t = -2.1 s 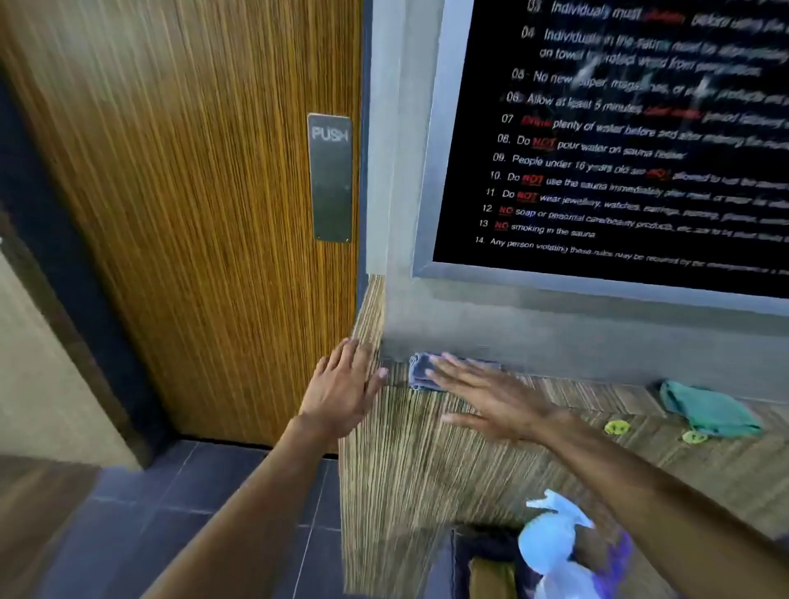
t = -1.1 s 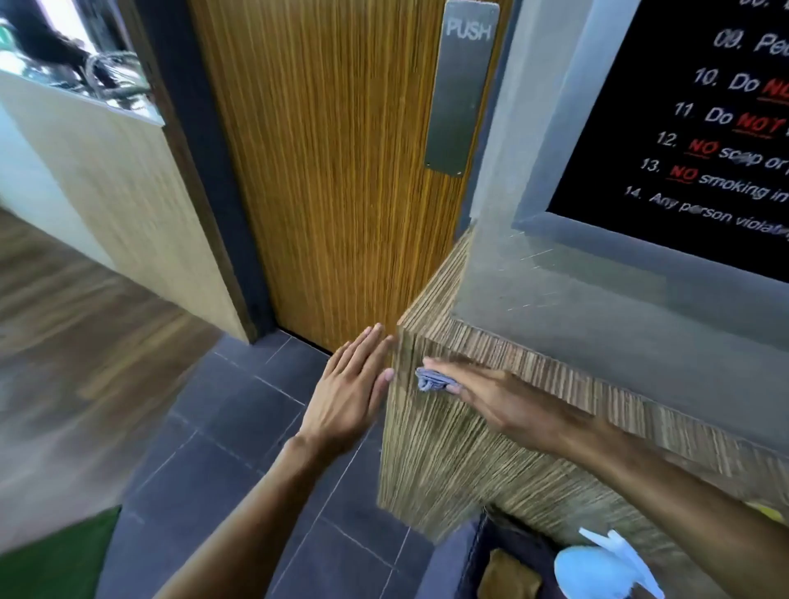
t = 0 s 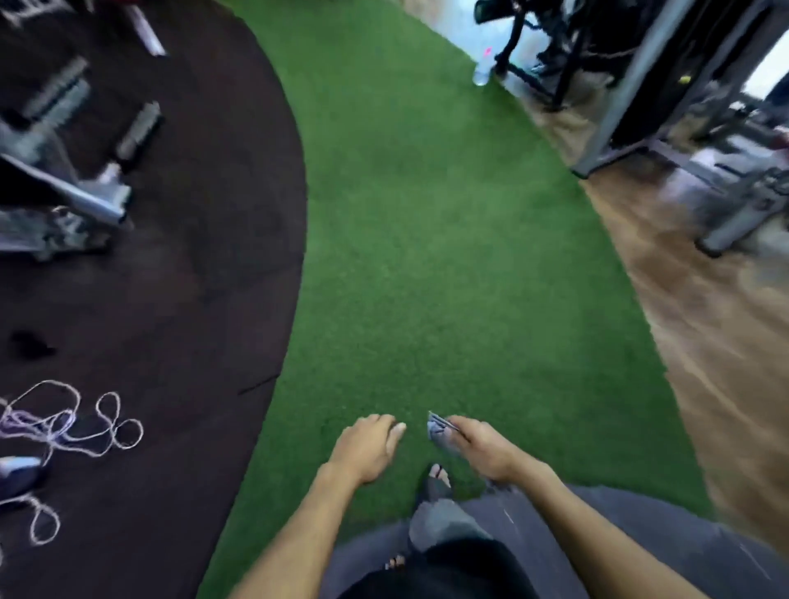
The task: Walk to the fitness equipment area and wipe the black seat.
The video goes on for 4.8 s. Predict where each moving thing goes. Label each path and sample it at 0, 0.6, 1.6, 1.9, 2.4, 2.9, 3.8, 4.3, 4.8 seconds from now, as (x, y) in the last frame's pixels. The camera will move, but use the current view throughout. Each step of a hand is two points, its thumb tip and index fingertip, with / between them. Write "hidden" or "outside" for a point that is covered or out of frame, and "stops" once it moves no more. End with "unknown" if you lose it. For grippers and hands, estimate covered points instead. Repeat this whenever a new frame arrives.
grey-blue folded rag: (445, 436) (337, 221) (228, 42) (196, 18) outside outside outside outside outside
left hand: (401, 425)/(392, 429) (304, 240)/(303, 259) (207, 52)/(208, 66) (176, 30)/(179, 43) outside/(113, 5) outside/(46, 6) outside (18, 69)/(22, 76) (24, 73)/(28, 80)
right hand: (445, 430)/(453, 447) (336, 226)/(338, 223) (231, 50)/(230, 45) (199, 25)/(199, 22) outside outside outside outside outside

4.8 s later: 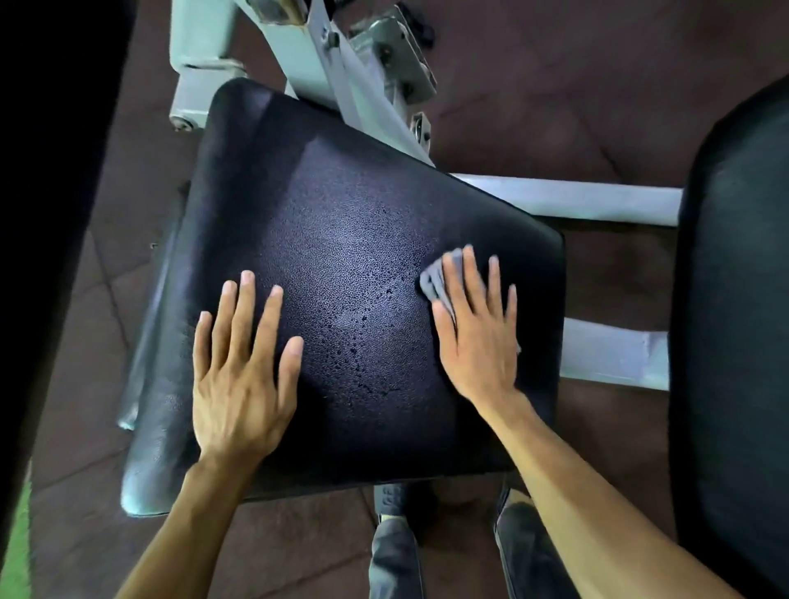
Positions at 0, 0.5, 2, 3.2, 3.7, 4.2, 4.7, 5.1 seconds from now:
grey-blue folded rag: (446, 287) (450, 358) (343, 160) (496, 317) (481, 371) (370, 380) (354, 288) (428, 257)
left hand: (290, 338)/(266, 290) (287, 337)/(266, 288) (248, 332)/(224, 284) (288, 335)/(252, 288) (286, 335)/(250, 288) (288, 335)/(252, 287) (279, 331)/(250, 285) (264, 331)/(236, 283)
right hand: (442, 303)/(455, 258) (449, 378)/(452, 332) (345, 173)/(355, 135) (497, 328)/(512, 290) (479, 385)/(485, 341) (382, 401)/(375, 351) (363, 309)/(370, 262) (426, 271)/(440, 228)

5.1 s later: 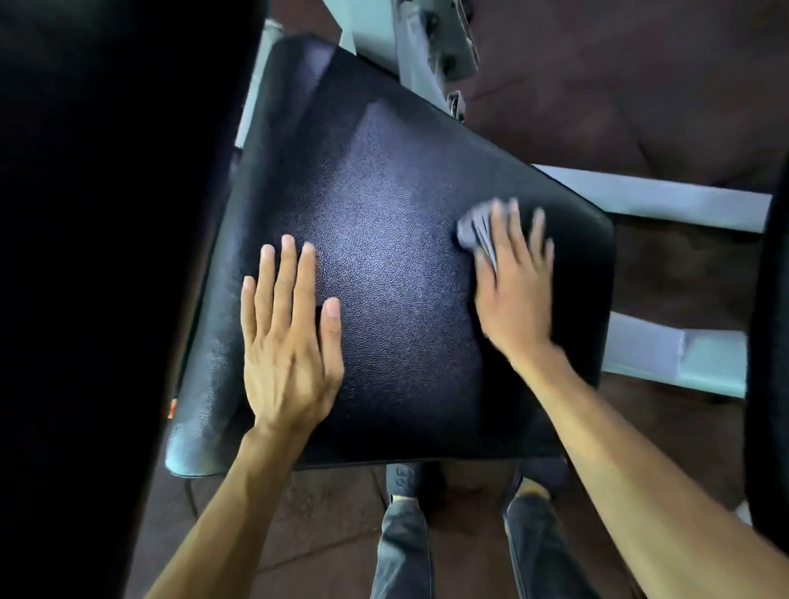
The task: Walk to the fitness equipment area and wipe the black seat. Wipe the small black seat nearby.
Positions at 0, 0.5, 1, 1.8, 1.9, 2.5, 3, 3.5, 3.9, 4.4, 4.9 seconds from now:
grey-blue folded rag: (486, 235) (333, 333) (245, 386) (354, 276) (333, 253) (367, 157) (419, 311) (534, 574) outside hidden hidden
left hand: (325, 297)/(297, 246) (286, 311)/(262, 262) (332, 370)/(290, 328) (284, 283)/(266, 236) (282, 294)/(258, 246) (314, 288)/(279, 244) (313, 289)/(279, 245) (473, 557)/(443, 501) outside unknown
right hand: (483, 249)/(499, 205) (345, 308)/(352, 248) (437, 282)/(451, 233) (413, 266)/(424, 212) (339, 272)/(344, 208) (371, 192)/(373, 140) (413, 323)/(419, 269) (538, 574)/(548, 513) outside unknown

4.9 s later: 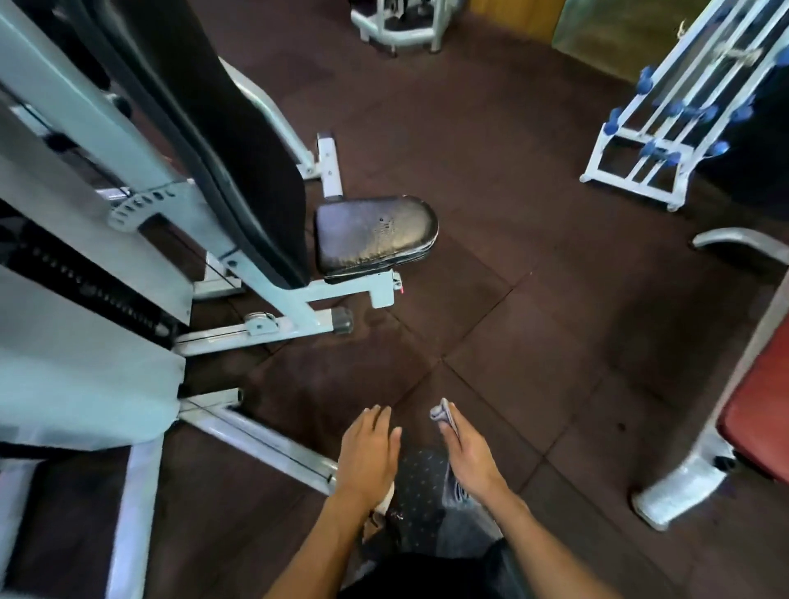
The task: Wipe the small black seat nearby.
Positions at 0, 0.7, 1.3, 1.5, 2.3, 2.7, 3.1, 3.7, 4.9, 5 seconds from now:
grey-blue folded rag: (449, 432) (422, 233) (399, 213) (379, 224) (406, 204) (414, 232) (366, 225) (374, 223) (367, 214) (337, 214)
left hand: (394, 424)/(387, 402) (379, 243)/(370, 240) (357, 227)/(349, 219) (354, 232)/(347, 220) (352, 229)/(347, 219) (351, 228)/(347, 219) (349, 226)/(346, 219) (388, 221)/(379, 210) (374, 210)/(370, 199) (347, 208)/(341, 198)
right hand: (442, 423)/(438, 408) (418, 224)/(417, 215) (394, 208)/(398, 196) (378, 225)/(379, 206) (403, 202)/(406, 187) (415, 231)/(409, 212) (364, 225)/(367, 209) (401, 213)/(401, 201) stops

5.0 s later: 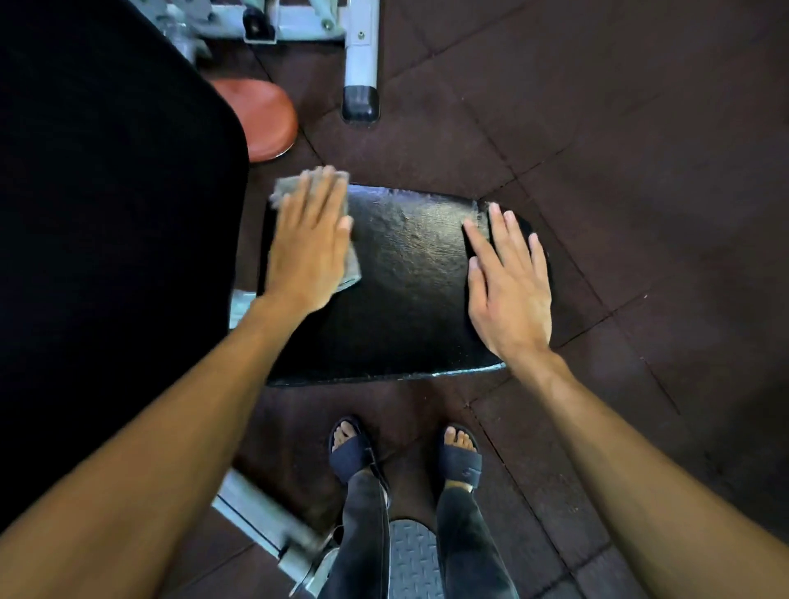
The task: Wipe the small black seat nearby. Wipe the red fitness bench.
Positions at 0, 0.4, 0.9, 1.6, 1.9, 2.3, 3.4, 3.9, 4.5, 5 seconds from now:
grey-blue folded rag: (317, 222) (416, 275) (413, 286) (504, 258) (403, 302) (416, 251) (745, 573) outside outside outside
left hand: (340, 218)/(333, 178) (447, 286)/(446, 242) (341, 274)/(337, 236) (347, 275)/(337, 235) (345, 276)/(339, 237) (345, 277)/(339, 237) (624, 511)/(574, 445) outside outside outside
right hand: (482, 261)/(478, 221) (492, 258)/(487, 221) (402, 317)/(417, 266) (501, 283)/(514, 235) (419, 349)/(407, 290) (412, 282)/(423, 232) outside/(752, 558) outside outside outside

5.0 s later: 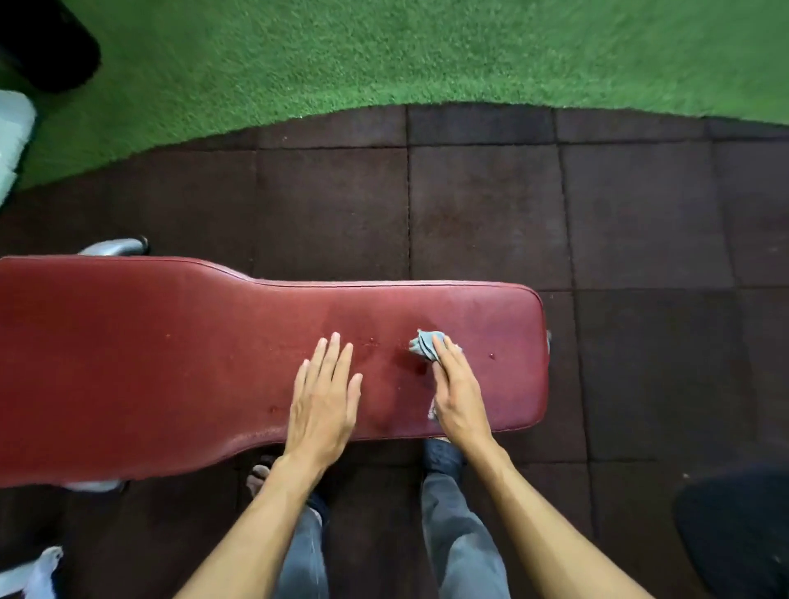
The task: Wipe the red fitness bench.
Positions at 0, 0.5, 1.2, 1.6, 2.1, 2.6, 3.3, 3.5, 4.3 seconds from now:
grey-blue folded rag: (429, 352) (433, 359) (469, 297) (482, 322) (467, 307) (490, 300) (355, 328) (347, 368) (321, 356)
left hand: (356, 377)/(348, 348) (355, 341)/(349, 306) (355, 340)/(349, 305) (355, 339)/(350, 305) (354, 339)/(350, 305) (349, 337)/(348, 306) (304, 327)/(303, 300) (283, 343)/(279, 314) (350, 374)/(346, 343)
right hand: (436, 364)/(434, 335) (438, 385)/(435, 353) (451, 312)/(473, 292) (471, 343)/(490, 318) (450, 326)/(472, 302) (472, 316)/(491, 292) (350, 351)/(354, 320) (365, 365)/(368, 335) (392, 351)/(404, 321)

